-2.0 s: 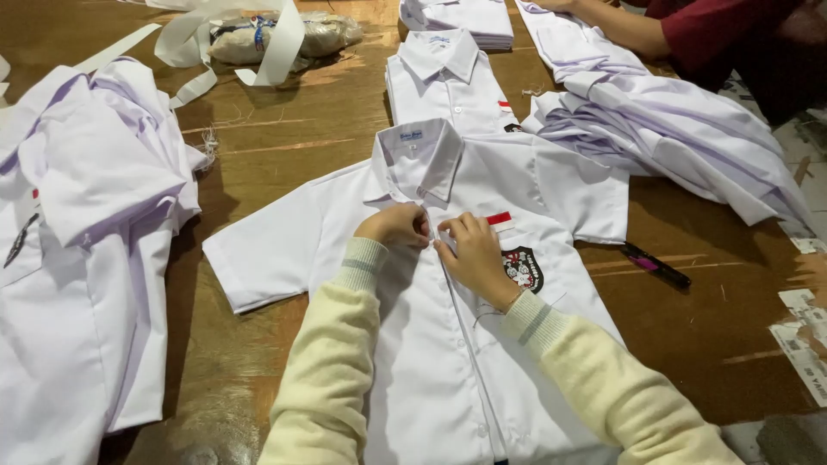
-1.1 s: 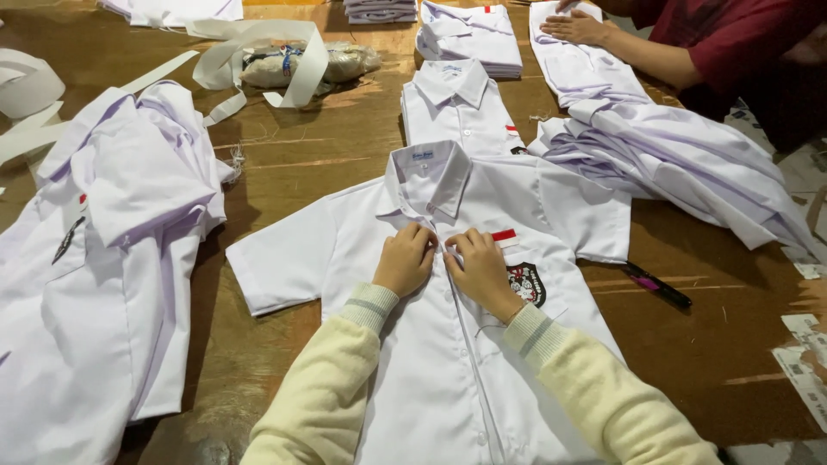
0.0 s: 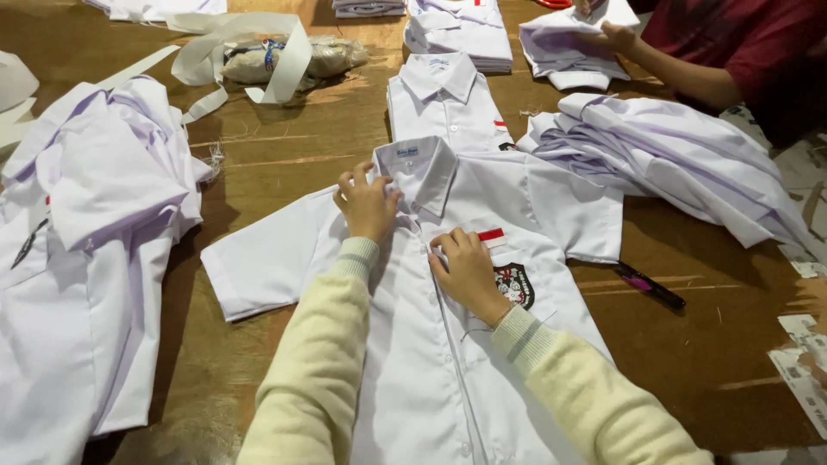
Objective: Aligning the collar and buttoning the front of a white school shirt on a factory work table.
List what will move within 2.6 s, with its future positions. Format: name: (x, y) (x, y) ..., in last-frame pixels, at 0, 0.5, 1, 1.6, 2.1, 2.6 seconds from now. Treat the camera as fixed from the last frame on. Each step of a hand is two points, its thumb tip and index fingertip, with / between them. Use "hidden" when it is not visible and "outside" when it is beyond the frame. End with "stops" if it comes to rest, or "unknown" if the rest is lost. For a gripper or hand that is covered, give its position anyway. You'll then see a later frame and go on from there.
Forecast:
left hand: (395, 196)/(389, 184) (393, 181)/(387, 185) (245, 162)/(245, 163) (272, 145)/(260, 149) (318, 153)/(304, 134) (297, 123)/(315, 148)

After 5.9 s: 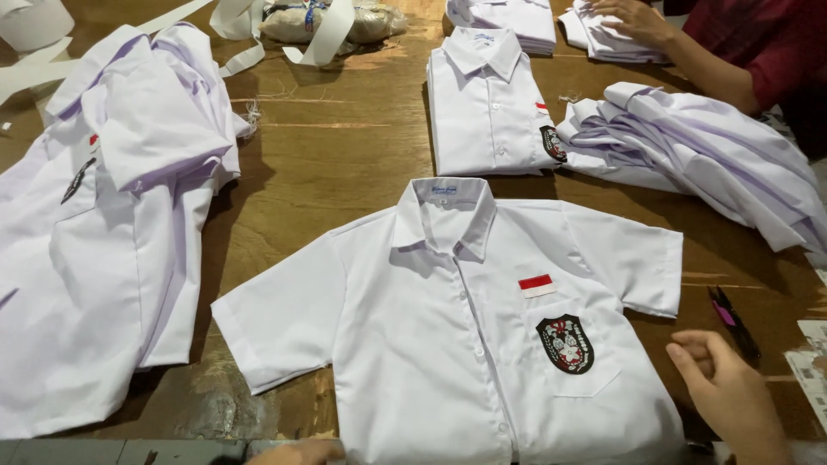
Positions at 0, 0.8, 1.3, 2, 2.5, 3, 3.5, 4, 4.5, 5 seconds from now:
white short-sleeved school shirt: (476, 336) (474, 324) (473, 326) (473, 319) stops
left hand: outside/(355, 460) (386, 218)/(399, 196) (427, 215)/(420, 205) (452, 188)/(436, 181) (443, 185)/(437, 176) (442, 182)/(435, 175) (441, 183)/(432, 180) (439, 183)/(432, 177) (432, 183)/(433, 177) (442, 191)/(442, 187)
right hand: (675, 349)/(676, 346) (475, 217)/(474, 198) (470, 203)/(470, 199) (479, 186)/(477, 174) (532, 204)/(538, 202) (560, 205)/(561, 197) (557, 200)/(566, 202) (560, 184)/(569, 179) (468, 200)/(467, 185) (472, 199)/(468, 187)

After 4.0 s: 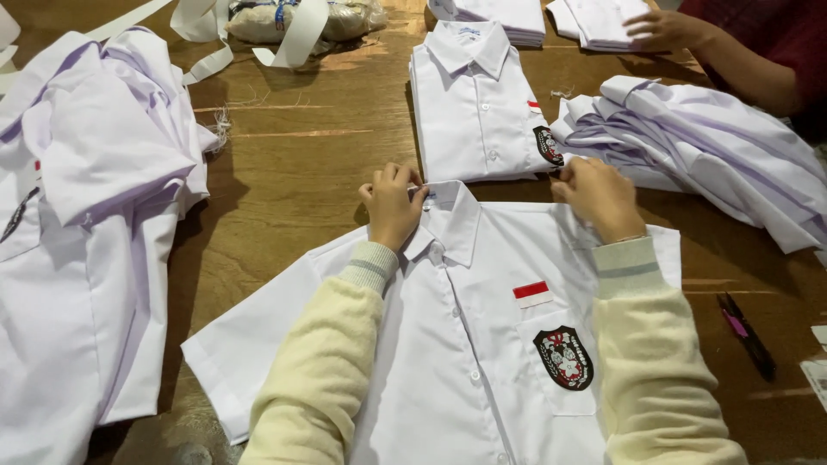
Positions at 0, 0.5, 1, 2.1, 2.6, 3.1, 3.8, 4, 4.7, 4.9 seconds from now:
left hand: (426, 192)/(418, 187) (419, 192)/(419, 185) (429, 201)/(429, 197) (440, 201)/(427, 204) (363, 151)/(378, 153) (408, 173)/(408, 174) (402, 188)/(396, 180) (360, 235)/(359, 224) (356, 225)/(350, 222) (351, 231)/(355, 216)
right hand: (554, 188)/(564, 182) (458, 210)/(455, 194) (462, 208)/(457, 195) (449, 216)/(433, 194) (450, 216)/(437, 201) (447, 217)/(437, 199) (454, 200)/(458, 185) (451, 200)/(454, 186) (420, 244)/(435, 236) (418, 243)/(435, 240)

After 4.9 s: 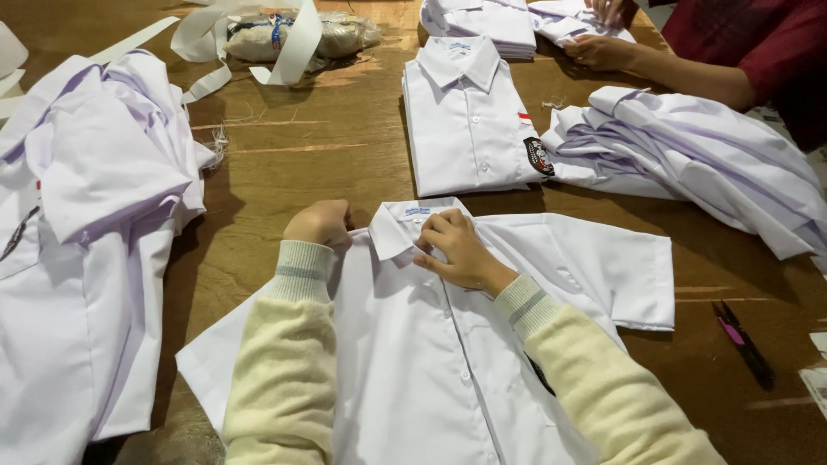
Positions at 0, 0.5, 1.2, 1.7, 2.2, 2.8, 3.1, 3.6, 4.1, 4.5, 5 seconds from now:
left hand: (345, 246)/(349, 231) (390, 245)/(397, 223) (458, 224)/(444, 223) (459, 221)/(446, 219) (455, 216)/(446, 215) (452, 214)/(443, 216) (453, 217)/(446, 221) (429, 194)/(431, 195) (432, 212)/(432, 211) (435, 208)/(434, 205) (416, 267)/(431, 253)
right hand: (410, 258)/(428, 254) (451, 202)/(452, 205) (512, 216)/(517, 215) (516, 208)/(520, 205) (533, 209)/(549, 219) (637, 228)/(652, 227) (629, 201)/(647, 188) (454, 219)/(452, 210) (449, 218)/(450, 218) (439, 236)/(445, 216) (440, 265)/(438, 231)

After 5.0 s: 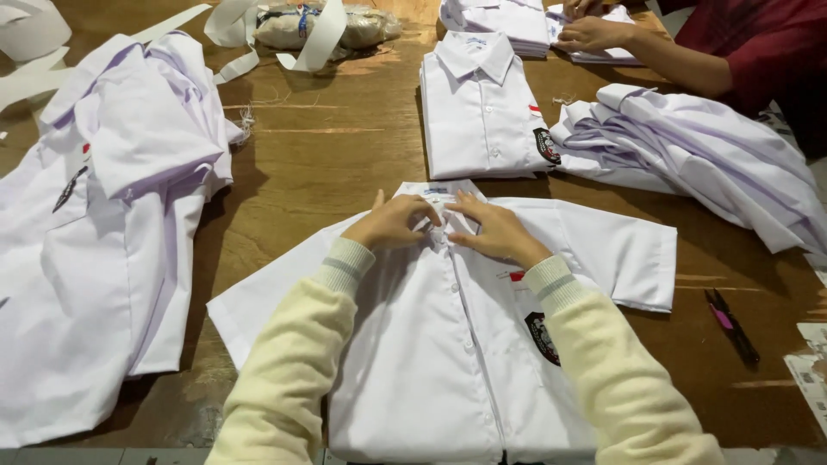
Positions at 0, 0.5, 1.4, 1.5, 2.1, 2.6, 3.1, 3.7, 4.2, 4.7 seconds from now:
left hand: (424, 236)/(438, 226) (438, 233)/(437, 220) (465, 238)/(450, 227) (464, 237)/(450, 227) (454, 231)/(447, 230) (468, 249)/(463, 243) (465, 238)/(458, 228) (466, 237)/(472, 235) (470, 236)/(467, 242) (471, 237)/(462, 238)
right hand: (446, 236)/(445, 206) (448, 232)/(445, 215) (461, 214)/(468, 217) (462, 215)/(467, 219) (455, 223)/(463, 247) (486, 230)/(478, 239) (484, 247)/(478, 228) (476, 230)/(477, 236) stops

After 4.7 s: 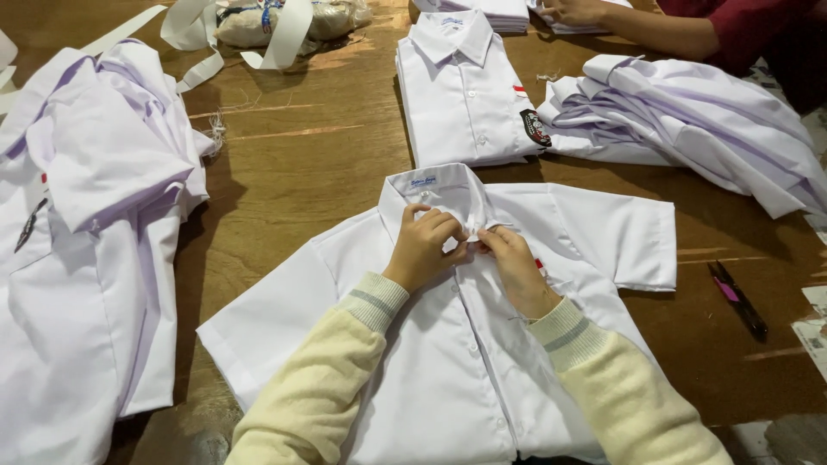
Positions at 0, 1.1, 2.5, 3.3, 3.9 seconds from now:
left hand: (467, 238)/(458, 240) (452, 224)/(445, 222) (446, 242)/(452, 228) (442, 245)/(447, 231) (447, 242)/(436, 223)
right hand: (477, 230)/(473, 241) (444, 244)/(452, 246) (454, 242)/(457, 245) (443, 244)/(459, 246) (449, 246)/(465, 245)

